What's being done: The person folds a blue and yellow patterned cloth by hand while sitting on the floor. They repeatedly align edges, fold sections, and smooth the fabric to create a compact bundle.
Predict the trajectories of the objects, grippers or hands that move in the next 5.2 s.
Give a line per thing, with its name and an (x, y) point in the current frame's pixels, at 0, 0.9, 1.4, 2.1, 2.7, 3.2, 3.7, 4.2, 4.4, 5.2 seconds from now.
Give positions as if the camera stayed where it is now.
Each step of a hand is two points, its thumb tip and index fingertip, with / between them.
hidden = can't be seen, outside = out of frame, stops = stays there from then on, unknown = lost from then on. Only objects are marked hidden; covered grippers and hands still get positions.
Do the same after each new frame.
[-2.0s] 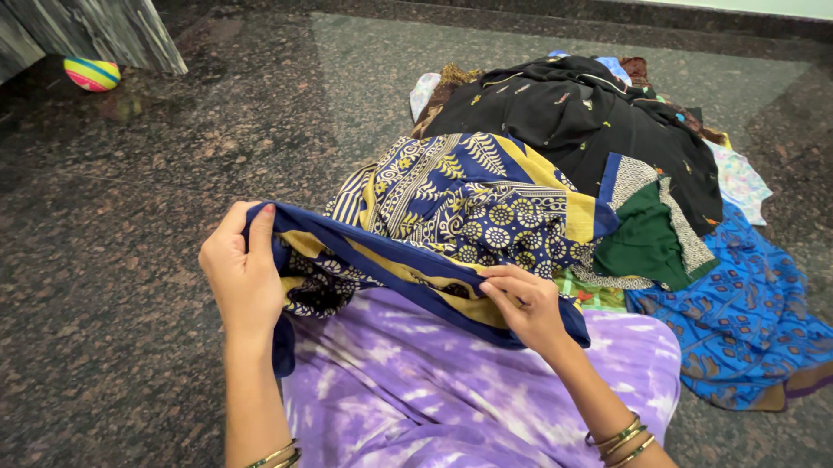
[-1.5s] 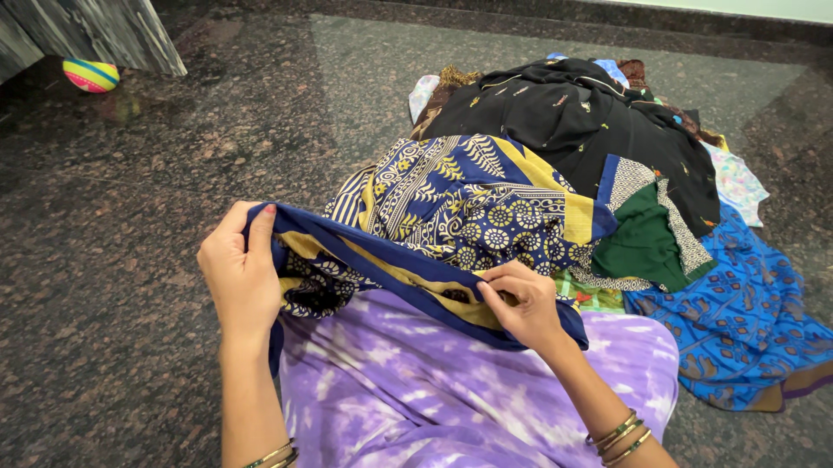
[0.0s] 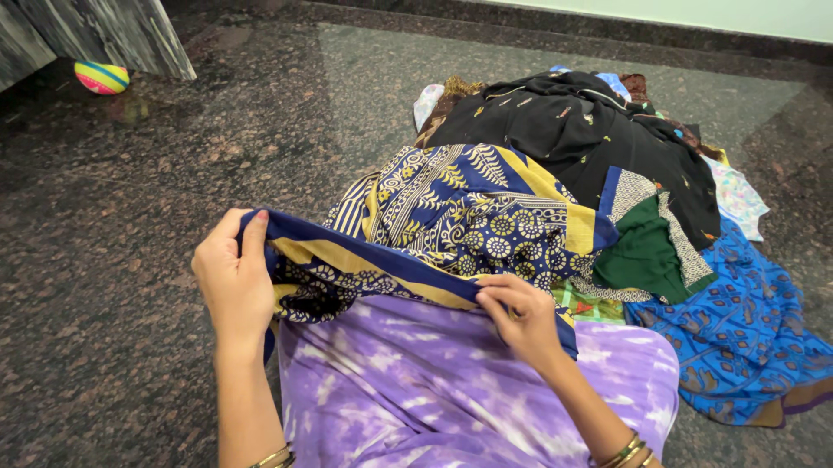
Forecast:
blue and yellow patterned cloth: (429, 244) (426, 262) (436, 247) (425, 232) (433, 248) (427, 247) (433, 246) (440, 249) stops
left hand: (261, 213)/(264, 223) (225, 159)/(231, 163) (425, 270)/(435, 269) (293, 171)/(310, 177) (373, 264)/(376, 271) (369, 264)/(379, 273) (370, 264)/(383, 266) (407, 276)/(405, 279) (412, 274)/(411, 276) (425, 278)/(419, 285)
right hand: (483, 298)/(484, 293) (512, 232)/(514, 226) (435, 261)/(426, 258) (571, 206)/(572, 181) (519, 334)/(511, 310) (514, 334)/(509, 311) (533, 336)/(533, 307) (573, 326)/(574, 313) (583, 320)/(587, 315) (582, 324)/(588, 312)

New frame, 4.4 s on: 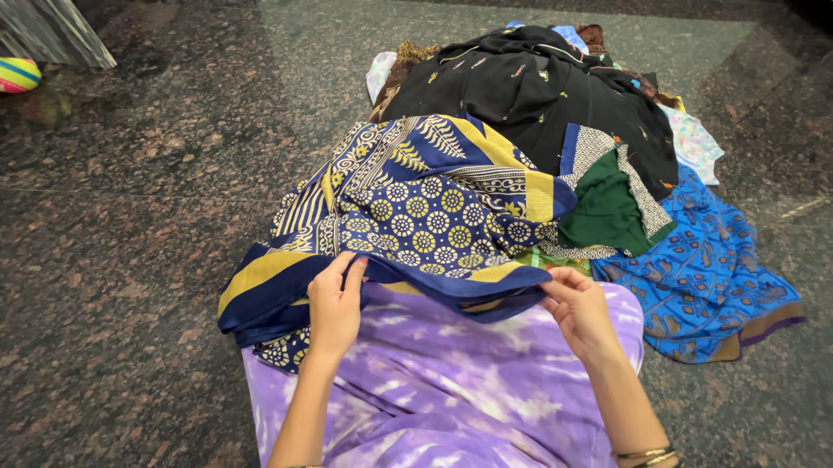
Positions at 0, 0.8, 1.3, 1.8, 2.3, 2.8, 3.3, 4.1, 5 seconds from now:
blue and yellow patterned cloth: (397, 227) (393, 230) (394, 229) (393, 229) (393, 229) (399, 230) (404, 230) (384, 226) outside
left hand: (364, 259)/(364, 261) (379, 262)/(375, 270) (382, 262)/(378, 270) (388, 265)/(385, 264) (376, 258)/(373, 260) (347, 245)/(343, 243) (340, 242)/(337, 244) (217, 105)/(224, 106) unknown
right hand: (547, 284)/(551, 279) (547, 288)/(552, 275) (562, 299)/(557, 288) (507, 299)/(524, 291) (549, 278)/(550, 273) (583, 267)/(588, 265) (592, 274)/(597, 269) (559, 201)/(549, 179) unknown

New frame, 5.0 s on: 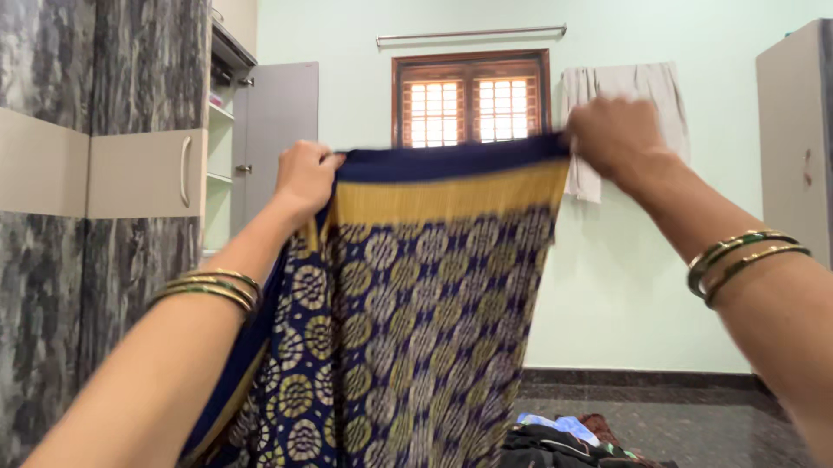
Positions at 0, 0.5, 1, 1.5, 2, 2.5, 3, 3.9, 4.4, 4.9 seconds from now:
blue and yellow patterned cloth: (410, 312) (420, 327) outside outside outside outside outside outside (351, 310) (339, 371)
left hand: (339, 151)/(330, 161) (359, 191)/(360, 204) (367, 351)/(363, 359) outside outside outside outside (29, 400)/(33, 398) (99, 174)/(84, 173) (125, 235)/(123, 231)
right hand: (565, 139)/(578, 141) (603, 184)/(611, 177) (534, 399)/(543, 389) outside outside outside outside (470, 344)/(477, 344) (493, 214)/(497, 210) (547, 278)/(550, 269)

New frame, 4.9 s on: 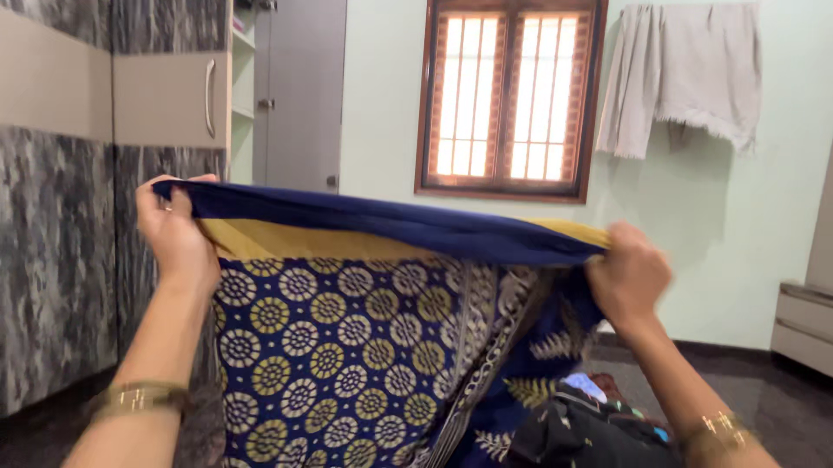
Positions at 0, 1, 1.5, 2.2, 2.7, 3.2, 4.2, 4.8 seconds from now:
blue and yellow patterned cloth: (384, 331) outside outside outside stops
left hand: (183, 186)/(181, 182) (359, 436)/(361, 429) outside outside outside outside outside outside
right hand: (602, 253)/(607, 244) outside outside outside outside outside outside outside

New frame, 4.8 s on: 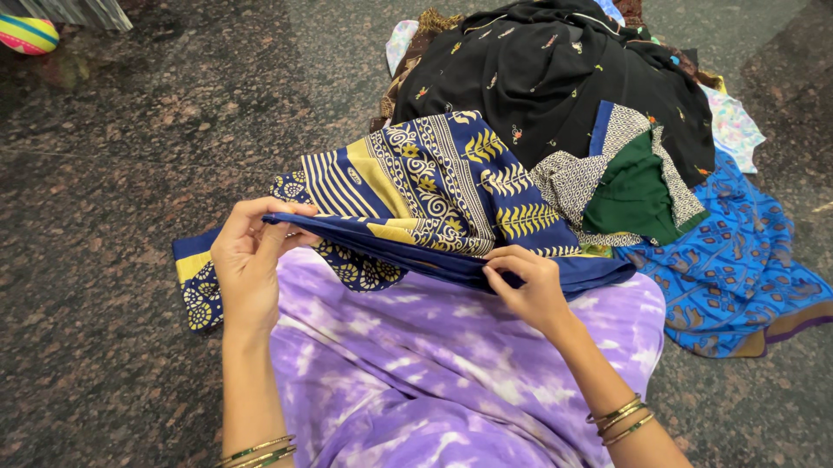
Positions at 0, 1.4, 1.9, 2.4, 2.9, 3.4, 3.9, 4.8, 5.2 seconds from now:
left hand: (283, 212)/(288, 204) (275, 216)/(280, 209) (275, 217)/(280, 209) (271, 218)/(273, 212) (266, 231)/(267, 224) (260, 230)/(261, 222) stops
right hand: (488, 271)/(492, 267) (474, 291)/(475, 276) (489, 270)/(495, 263) (497, 266)/(492, 258) (462, 305)/(466, 283) (468, 292)/(473, 286) (481, 270)/(492, 270) (451, 314)/(454, 296) (460, 300)/(463, 293)

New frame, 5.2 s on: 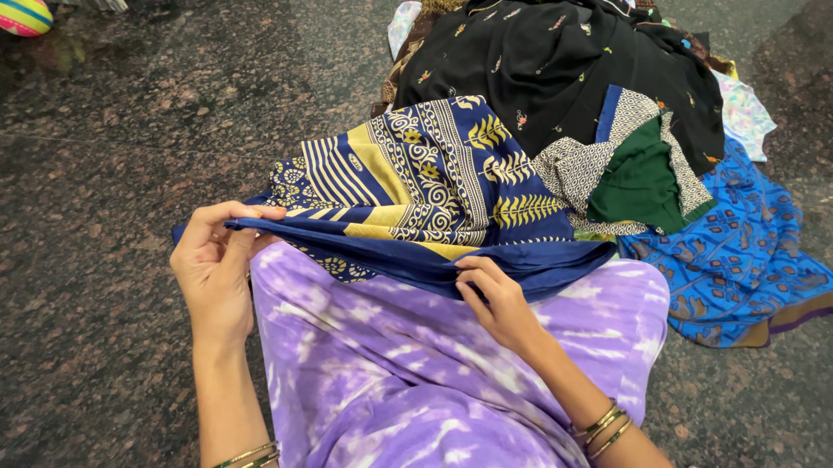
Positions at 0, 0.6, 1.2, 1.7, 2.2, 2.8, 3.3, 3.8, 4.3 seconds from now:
blue and yellow patterned cloth: (410, 205) (409, 206) (408, 206) (406, 205) (406, 206) (406, 198) (340, 188) (373, 238) (365, 224)
left hand: (251, 218)/(251, 209) (244, 215)/(244, 207) (239, 213)/(241, 207) (237, 213)/(239, 206) (233, 210)/(236, 203) (227, 199)/(228, 190) (97, 41)/(93, 22) (306, 165)/(330, 165) (323, 162)/(332, 164)
right hand: (460, 289)/(463, 282) (450, 286)/(455, 277) (466, 272)/(470, 269) (466, 266)/(461, 257) (457, 296)/(458, 279) (480, 243)/(489, 240) (512, 192)/(496, 193) (409, 234)/(403, 230) (430, 314)/(430, 293)

